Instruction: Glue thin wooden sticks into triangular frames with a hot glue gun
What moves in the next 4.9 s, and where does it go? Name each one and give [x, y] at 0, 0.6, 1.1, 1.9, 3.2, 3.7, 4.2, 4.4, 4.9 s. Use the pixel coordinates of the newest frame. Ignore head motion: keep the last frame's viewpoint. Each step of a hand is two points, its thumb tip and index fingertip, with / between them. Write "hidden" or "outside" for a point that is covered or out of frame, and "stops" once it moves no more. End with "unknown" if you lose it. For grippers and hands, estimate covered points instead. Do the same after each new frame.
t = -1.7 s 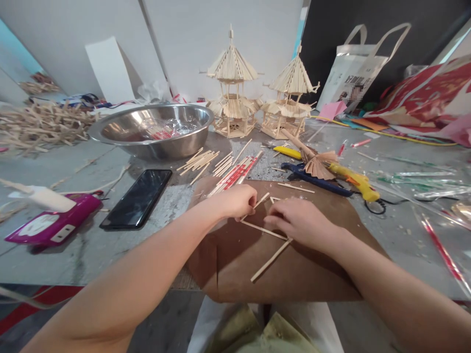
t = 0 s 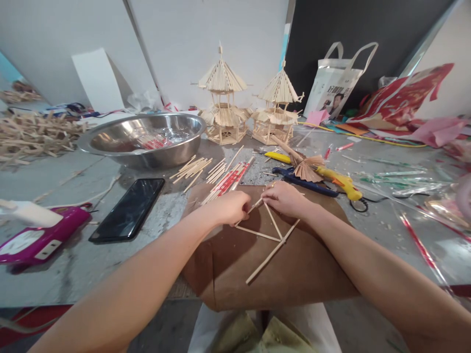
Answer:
yellow hot glue gun: [341, 181] [341, 181] [341, 181] [341, 181] [341, 181] [341, 181] [341, 181] [341, 181] [343, 169]
right hand: [264, 199]/[263, 204] [263, 198]/[260, 200] [263, 198]/[262, 202] [266, 199]/[261, 202] [265, 198]/[262, 199] [271, 191]/[268, 193] [333, 154]/[332, 170] [350, 166]/[356, 178] [343, 176]/[345, 179]

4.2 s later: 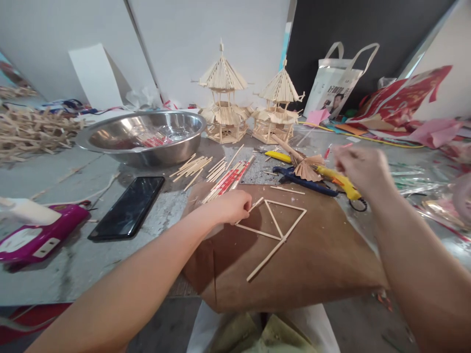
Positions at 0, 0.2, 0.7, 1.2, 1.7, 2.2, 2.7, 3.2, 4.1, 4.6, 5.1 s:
yellow hot glue gun: [340, 180] [340, 180] [343, 168] [325, 175] [301, 183] [298, 185] [298, 186] [298, 185] [302, 182] [338, 170] [340, 176]
left hand: [245, 216]/[246, 216] [246, 216]/[247, 216] [246, 217]/[247, 215] [246, 216]/[247, 215] [244, 216]/[247, 216] [244, 216]/[247, 216] [245, 216]/[246, 216] [245, 216]/[247, 216] [244, 216]/[247, 216] [244, 214]/[252, 210] [245, 215]/[254, 210]
right hand: [333, 154]/[332, 170] [350, 165]/[355, 178] [343, 175]/[345, 179] unknown

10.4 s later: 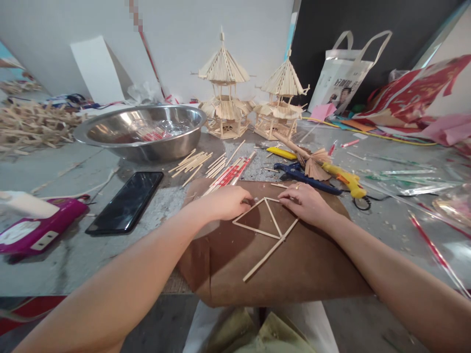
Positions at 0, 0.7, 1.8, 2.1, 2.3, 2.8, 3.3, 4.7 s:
thin wooden stick: hidden hidden hidden hidden hidden [238, 175] [244, 174] [249, 188]
left hand: [249, 206]/[253, 205] [243, 202]/[241, 205] [208, 174]/[206, 175] [211, 175]/[210, 172] [210, 172]/[210, 171] [238, 173]/[234, 179] [241, 181]/[237, 186] [249, 204]/[248, 205]
right hand: [281, 200]/[279, 202] [302, 181]/[309, 195] [305, 180]/[305, 186] [305, 180]/[305, 186] [305, 180]/[304, 185] [292, 206]/[290, 204] [285, 245]/[282, 242] [280, 201]/[276, 202]

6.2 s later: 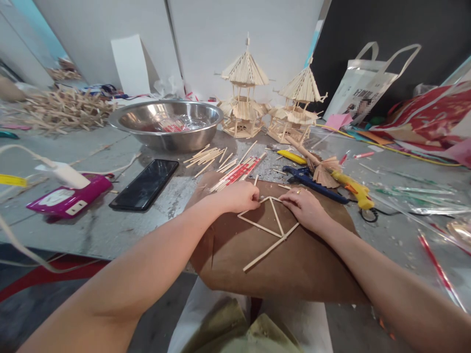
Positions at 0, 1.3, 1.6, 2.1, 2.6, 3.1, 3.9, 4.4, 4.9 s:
left hand: [257, 206]/[254, 208] [257, 205]/[254, 207] [257, 205]/[254, 207] [257, 205]/[254, 207] [258, 205]/[254, 207] [257, 205]/[254, 207] [257, 205]/[255, 207] [259, 205]/[254, 206] [257, 196]/[251, 197]
right hand: [283, 201]/[278, 203] [283, 201]/[278, 202] [283, 201]/[278, 202] [283, 201]/[278, 202] [283, 201]/[277, 202] [283, 201]/[278, 202] [283, 201]/[278, 202] [284, 201]/[279, 200] [285, 248]/[276, 238]

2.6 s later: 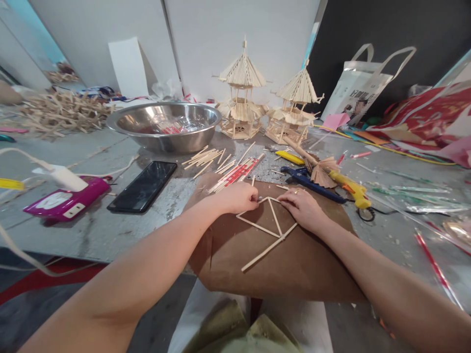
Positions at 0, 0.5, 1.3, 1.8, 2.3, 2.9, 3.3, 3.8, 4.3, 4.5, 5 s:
left hand: [256, 206]/[253, 208] [256, 206]/[253, 208] [256, 206]/[253, 208] [257, 206]/[253, 207] [255, 197]/[249, 198] [258, 206]/[252, 206] [256, 206]/[252, 208] stops
right hand: [281, 201]/[276, 203] [281, 202]/[276, 203] [281, 202]/[276, 203] [283, 202]/[277, 200] [283, 248]/[275, 239] [284, 208]/[281, 206] [283, 202]/[281, 206] stops

